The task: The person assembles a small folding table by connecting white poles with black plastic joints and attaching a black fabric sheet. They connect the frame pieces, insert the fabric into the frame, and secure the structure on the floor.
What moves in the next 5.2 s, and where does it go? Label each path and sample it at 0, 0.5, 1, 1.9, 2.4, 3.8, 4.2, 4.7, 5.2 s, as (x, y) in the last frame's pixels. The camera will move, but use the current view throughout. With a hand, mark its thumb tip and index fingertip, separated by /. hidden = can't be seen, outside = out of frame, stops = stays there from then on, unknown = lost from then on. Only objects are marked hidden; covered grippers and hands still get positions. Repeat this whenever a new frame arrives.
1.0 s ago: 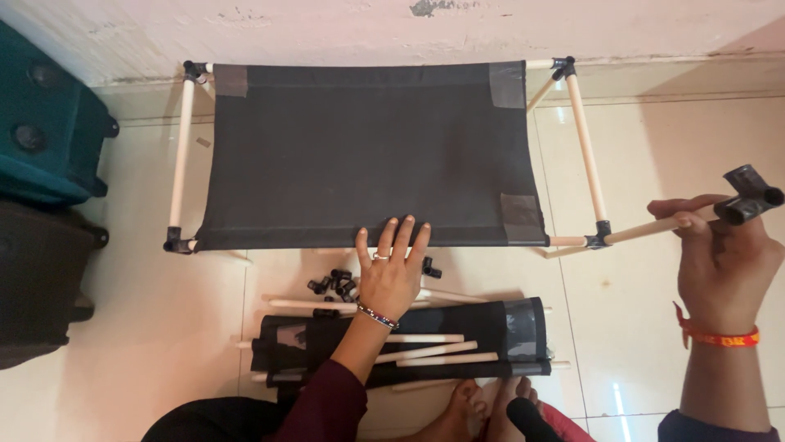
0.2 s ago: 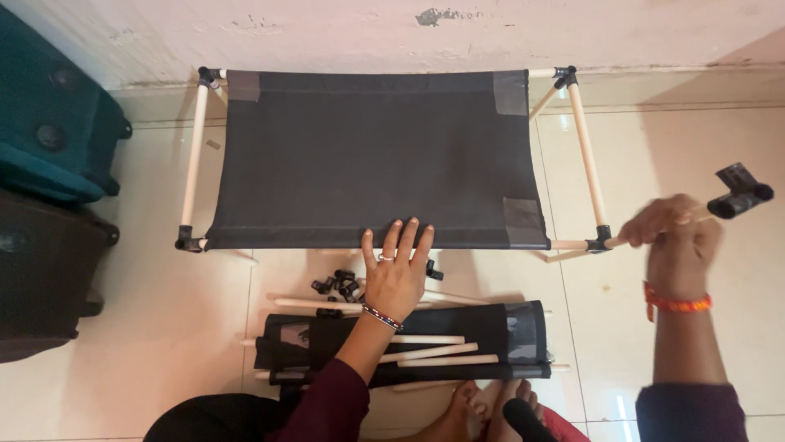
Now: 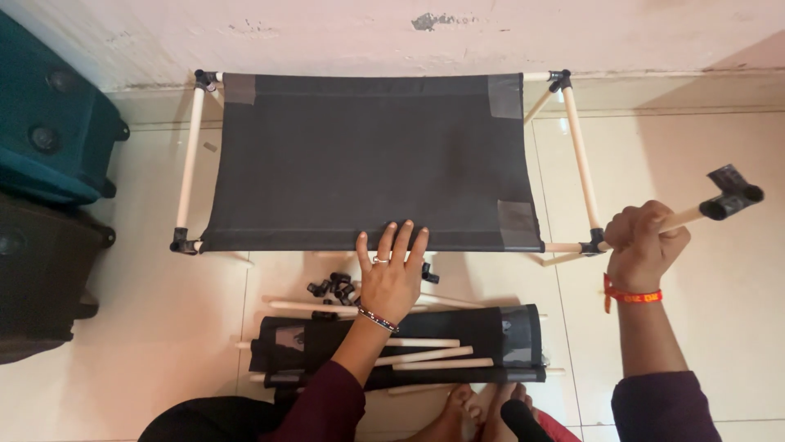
black plastic joint: (429, 274) (429, 274) (429, 274) (438, 278) (472, 262) stops
black plastic joint: hidden hidden hidden hidden hidden (370, 299) (371, 297) (390, 302) (389, 276)
left hand: (418, 256)/(423, 230) (422, 268)/(426, 235) (419, 279)/(428, 257) (408, 285)/(413, 267) (419, 300)/(421, 285) (366, 302)/(365, 288) (363, 299)/(374, 285) (386, 298)/(399, 290) (408, 279)/(398, 262)
right hand: (656, 205)/(645, 239) (667, 193)/(639, 225) (644, 204)/(622, 232) (636, 207)/(626, 240) (634, 207)/(628, 243) (635, 211)/(631, 243) (632, 214)/(632, 248) (634, 213)/(632, 248) (629, 213)/(627, 245)

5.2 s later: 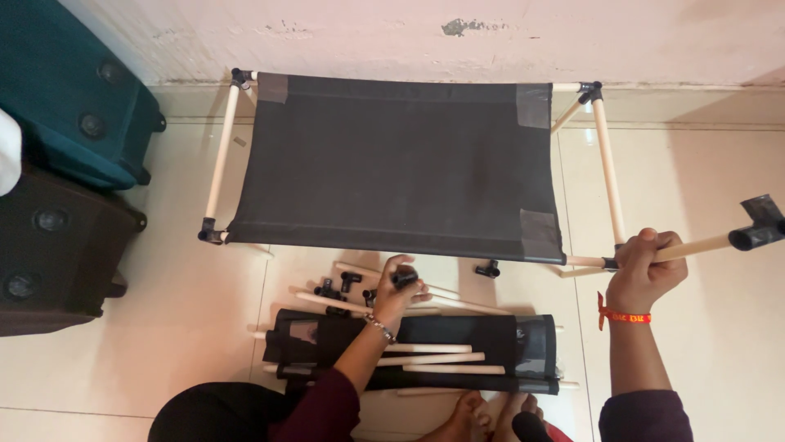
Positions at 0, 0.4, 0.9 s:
left hand: (423, 281)/(413, 264) (429, 294)/(440, 288) (401, 294)/(411, 286)

